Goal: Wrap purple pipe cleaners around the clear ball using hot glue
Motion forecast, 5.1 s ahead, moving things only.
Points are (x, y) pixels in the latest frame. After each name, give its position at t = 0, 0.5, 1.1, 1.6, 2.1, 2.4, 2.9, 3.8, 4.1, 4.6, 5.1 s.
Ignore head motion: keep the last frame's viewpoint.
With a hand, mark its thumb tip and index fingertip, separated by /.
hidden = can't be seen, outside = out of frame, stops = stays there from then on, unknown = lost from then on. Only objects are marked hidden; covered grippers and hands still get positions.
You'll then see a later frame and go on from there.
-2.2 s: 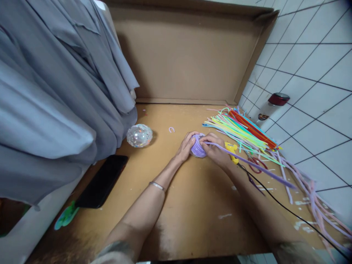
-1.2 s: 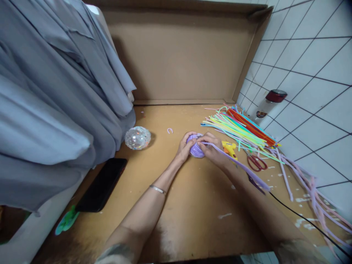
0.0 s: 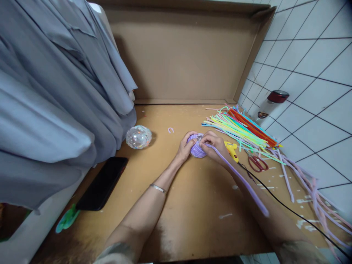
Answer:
long purple pipe cleaner: (238, 174) (238, 174) (244, 172) (246, 172) (232, 190) (228, 189) (233, 189) (229, 190) (232, 190) (236, 189) (244, 183)
right hand: (201, 144)/(201, 147) (201, 144)/(201, 147) (201, 144)/(201, 147) (199, 145)/(200, 145) (193, 148)/(193, 139) (193, 148)/(193, 138) (194, 147)/(194, 136) (194, 147)/(194, 135) (193, 147)/(194, 135) (193, 148)/(195, 136) (194, 147)/(197, 136)

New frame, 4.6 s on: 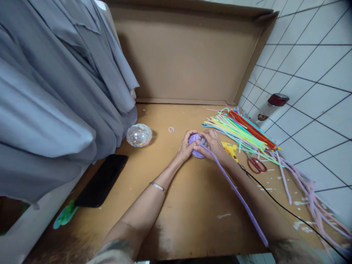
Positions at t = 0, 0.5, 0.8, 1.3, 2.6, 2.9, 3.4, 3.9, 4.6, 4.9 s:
long purple pipe cleaner: (235, 189) (243, 183) (242, 184) (240, 188) (234, 191) (233, 190) (231, 191) (245, 180) (248, 173) (249, 172)
right hand: (194, 147)/(196, 136) (194, 147)/(197, 136) (194, 147)/(198, 132) (194, 148)/(197, 135) (194, 148)/(196, 135) (193, 148)/(196, 135) (194, 147)/(198, 135) (202, 144)/(204, 145) stops

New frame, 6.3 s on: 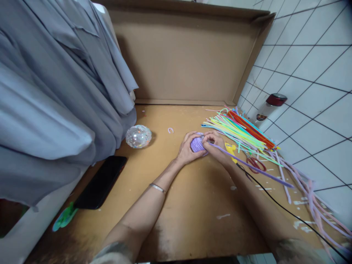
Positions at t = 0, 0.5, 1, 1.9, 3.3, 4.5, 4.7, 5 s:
clear ball wrapped in purple pipe cleaners: (198, 144) (200, 144) (198, 142) (192, 139) (199, 146) stops
long purple pipe cleaner: (248, 166) (246, 170) (189, 176) (153, 149) (160, 150) (160, 143) (162, 149) (160, 145)
yellow hot glue gun: (231, 150) (231, 150) (231, 150) (225, 147) (213, 126) stops
left hand: (206, 152)/(201, 137) (209, 155)/(200, 135) (204, 149)/(196, 133) (198, 142)/(187, 130) (203, 150)/(197, 134) stops
right hand: (204, 143)/(203, 143) (202, 142)/(202, 142) (200, 142)/(200, 136) (223, 150)/(233, 151) (216, 132)/(222, 128) stops

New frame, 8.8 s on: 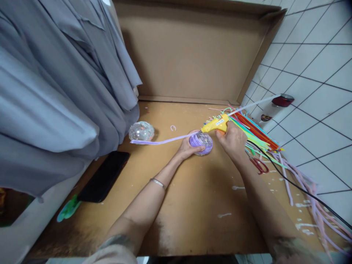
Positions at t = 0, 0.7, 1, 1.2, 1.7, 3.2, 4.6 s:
long purple pipe cleaner: (163, 142) (164, 144) (164, 142) (164, 144) (165, 145) (179, 169) (238, 133)
yellow hot glue gun: (217, 124) (215, 125) (216, 125) (216, 125) (218, 127) (237, 148) (237, 148)
right hand: (218, 131)/(224, 128) (218, 131)/(222, 129) (219, 132)/(223, 130) (218, 131)/(222, 129) (219, 132)/(224, 131) (197, 144)/(193, 142) (206, 140)/(206, 143)

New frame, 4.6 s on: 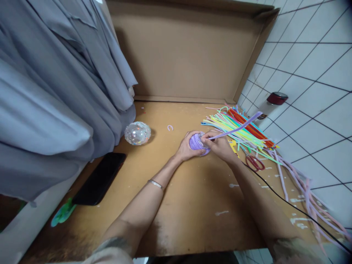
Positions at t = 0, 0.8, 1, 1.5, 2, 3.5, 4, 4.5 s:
long purple pipe cleaner: (234, 131) (228, 132) (228, 133) (227, 132) (225, 133) (220, 144) (215, 147) (219, 148)
left hand: (205, 152)/(200, 134) (205, 152)/(200, 134) (205, 152)/(200, 134) (197, 140)/(200, 133) stops
right hand: (203, 139)/(202, 142) (203, 141)/(202, 143) (203, 141)/(201, 143) (201, 142)/(200, 144) (201, 142)/(200, 144) (199, 141)/(193, 134) (199, 142)/(194, 139) (198, 142)/(193, 139)

